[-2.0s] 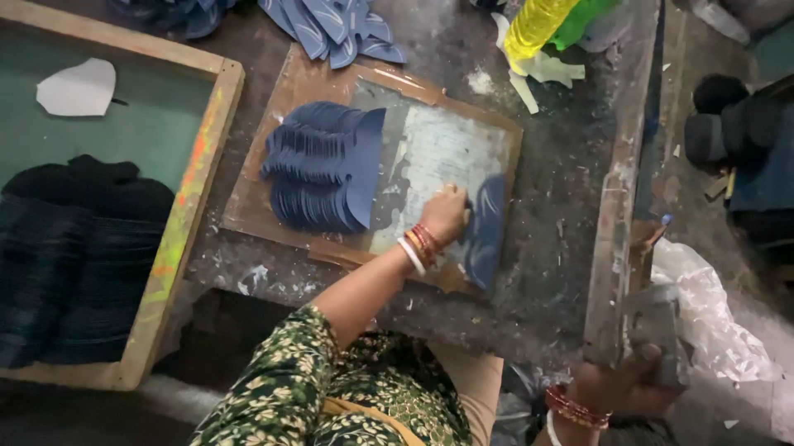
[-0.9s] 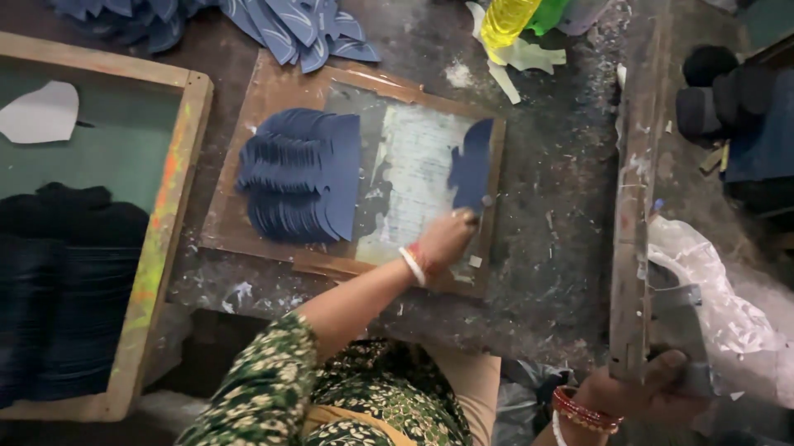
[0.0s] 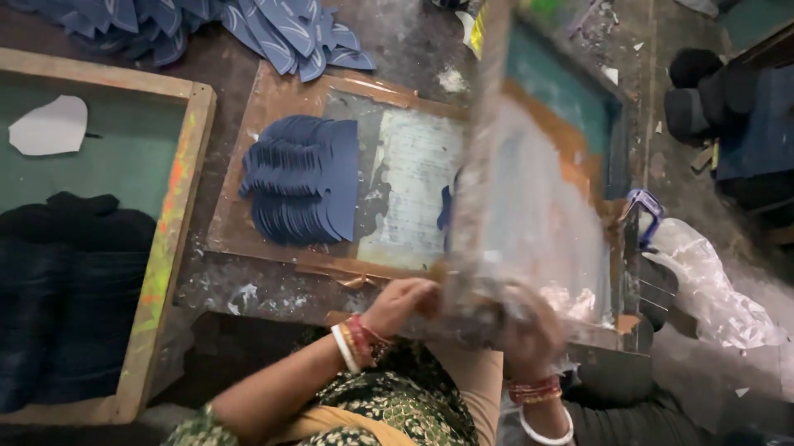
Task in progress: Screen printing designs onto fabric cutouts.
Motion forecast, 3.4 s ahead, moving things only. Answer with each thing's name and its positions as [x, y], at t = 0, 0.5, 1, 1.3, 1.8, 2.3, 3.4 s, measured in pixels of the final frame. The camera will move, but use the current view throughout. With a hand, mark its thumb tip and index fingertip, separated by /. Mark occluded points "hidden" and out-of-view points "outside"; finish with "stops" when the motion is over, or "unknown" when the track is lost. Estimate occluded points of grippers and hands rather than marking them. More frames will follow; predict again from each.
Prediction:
wooden printing screen with ink-stained mesh: [543, 186] [527, 197] [534, 198] [592, 150] [615, 162] [639, 174] [526, 193]
grey squeegee: [506, 297] [465, 167] [474, 297] [627, 309] [659, 318] [696, 328] [464, 279]
blue fabric cutout: [447, 208] [447, 208] [447, 208] [447, 208] [361, 70] hidden hidden
left hand: [436, 306]/[437, 311] [418, 323]/[392, 305] [436, 332]/[415, 317] [448, 242]/[440, 234] [369, 134]/[359, 126] [454, 243]/[465, 230] [429, 309]/[411, 300]
right hand: [512, 299]/[513, 288] [472, 181]/[461, 164] [479, 319]/[475, 296] [614, 320]/[614, 319] unknown

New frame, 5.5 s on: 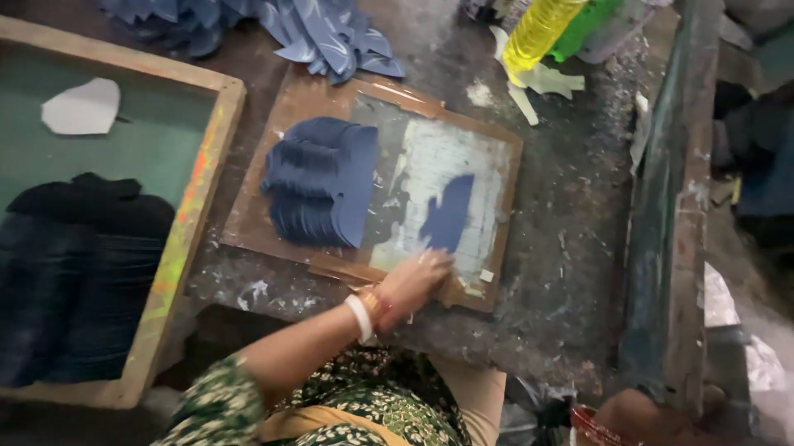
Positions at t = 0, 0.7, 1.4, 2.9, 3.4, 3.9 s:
wooden printing screen with ink-stained mesh: [672, 204] [646, 204] [532, 205] [648, 189] [651, 195] [654, 203]
grey squeegee: [725, 372] [688, 357] [507, 307] [696, 359] [701, 359] [708, 358]
blue fabric cutout: [448, 216] [465, 215] [468, 223] [477, 233] hidden hidden
left hand: [428, 279]/[449, 262] [451, 289]/[463, 281] [418, 323]/[393, 307] [460, 225]/[453, 211] [366, 178]/[354, 170] [473, 234]/[478, 225]
right hand: [688, 422]/[701, 422] [685, 375]/[679, 375] [516, 319]/[518, 309] [610, 361]/[613, 349] unknown

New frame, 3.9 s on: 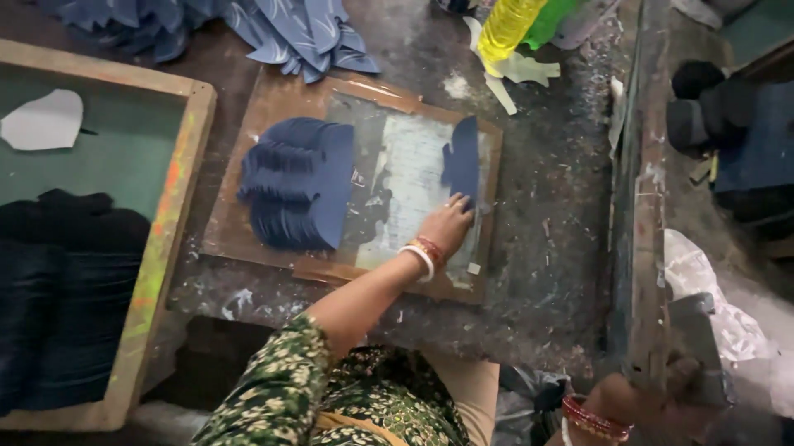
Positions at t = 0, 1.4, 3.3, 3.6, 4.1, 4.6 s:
wooden printing screen with ink-stained mesh: [643, 192] [530, 211] hidden [635, 191] [539, 197] [528, 211]
grey squeegee: [697, 344] [467, 181] hidden [672, 347] [477, 298] [465, 188]
blue fabric cutout: hidden hidden [469, 163] [462, 211] hidden hidden
left hand: [465, 228]/[470, 219] [414, 332]/[388, 313] [468, 227]/[474, 218] [451, 285]/[463, 274] [436, 312]/[430, 305] [414, 332]/[387, 316]
right hand: [686, 415]/[699, 407] [474, 198]/[465, 179] unknown

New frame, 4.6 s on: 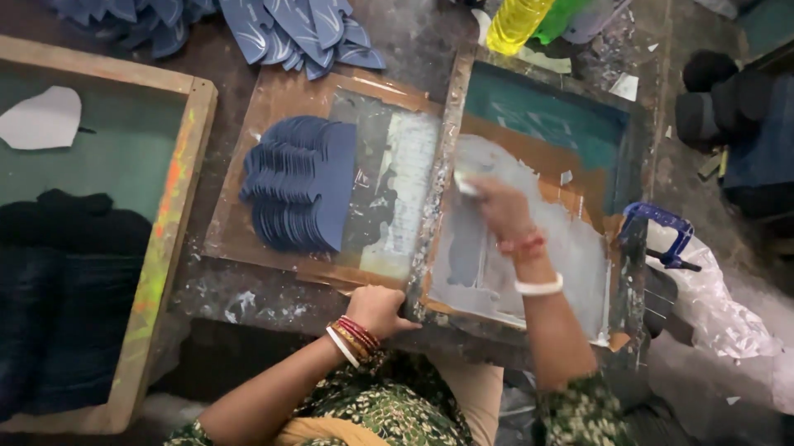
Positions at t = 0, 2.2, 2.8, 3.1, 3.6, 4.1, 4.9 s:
wooden printing screen with ink-stained mesh: [533, 208] [652, 194] [561, 195] [529, 187] [533, 201] [534, 202] [630, 182]
grey squeegee: [470, 185] [692, 358] [532, 321] [496, 299] [476, 162] [488, 289] [669, 339]
blue fabric cutout: hidden [472, 208] [464, 220] [464, 220] [464, 220] [464, 220] [411, 83]
left hand: [418, 329]/[391, 313] [462, 279]/[472, 267] [441, 311]/[449, 308] [416, 318]/[390, 303] [420, 328]/[392, 310] [424, 325]/[406, 307] [401, 129]/[395, 122]
right hand: [480, 204]/[468, 185] [676, 404]/[677, 398] [552, 324]/[554, 316] [503, 311]/[500, 292] [483, 178]/[476, 164] [493, 313]/[490, 296] [625, 383]/[629, 379]

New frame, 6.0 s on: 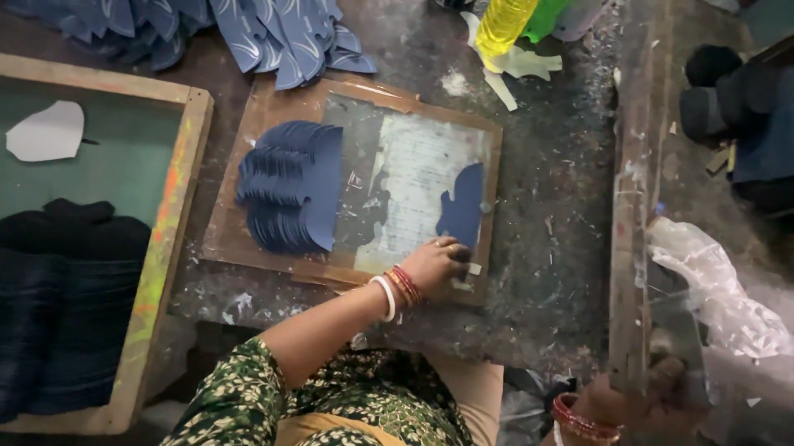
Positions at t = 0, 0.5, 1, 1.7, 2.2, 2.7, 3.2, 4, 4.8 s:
wooden printing screen with ink-stained mesh: [633, 192] [537, 197] [529, 196] [552, 179] hidden hidden [654, 190] [617, 179] [524, 198]
grey squeegee: [677, 347] [477, 288] [464, 179] [548, 319] hidden hidden [709, 346] [664, 320] [458, 192]
blue fabric cutout: [462, 207] hidden hidden [454, 220] [452, 163] hidden hidden hidden hidden
blue fabric cutout: hidden hidden hidden hidden hidden [390, 220] [464, 192] [463, 218] [463, 218]
left hand: [453, 282]/[465, 272] [423, 306]/[420, 305] [415, 325]/[390, 307] [453, 336]/[448, 309] [426, 154]/[421, 148] [399, 288]/[398, 268] [458, 262]/[467, 254] [446, 304]/[454, 298] [414, 329]/[392, 307]
right hand: [665, 384]/[662, 387] [489, 304]/[496, 285] [479, 196]/[463, 176] [551, 315]/[557, 304] unknown

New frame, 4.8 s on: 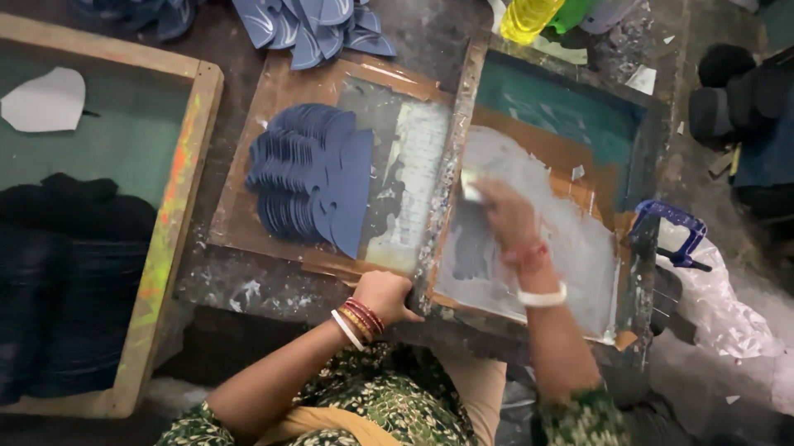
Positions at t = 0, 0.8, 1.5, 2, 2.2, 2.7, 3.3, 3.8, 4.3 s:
wooden printing screen with ink-stained mesh: [541, 198] [632, 173] [655, 188] [676, 202] [660, 191] [558, 186] [665, 183] [667, 184] [568, 185]
grey squeegee: [474, 187] [666, 337] [697, 350] [727, 362] [707, 351] [517, 310] [695, 354] [697, 344] [529, 314]
blue fabric cutout: hidden hidden [416, 211] [481, 200] [471, 202] [454, 214] hidden hidden hidden
blue fabric cutout: hidden hidden hidden hidden hidden hidden [478, 153] [480, 197] [474, 218]
left hand: [419, 322]/[398, 299] [460, 232]/[451, 222] [409, 277]/[419, 257] [474, 266]/[480, 255] [461, 274]/[473, 263] [442, 299]/[451, 292] [474, 215]/[484, 208] [457, 264]/[476, 251] [446, 314]/[453, 306]
right hand: [487, 204]/[474, 186] [655, 351]/[668, 350] unknown

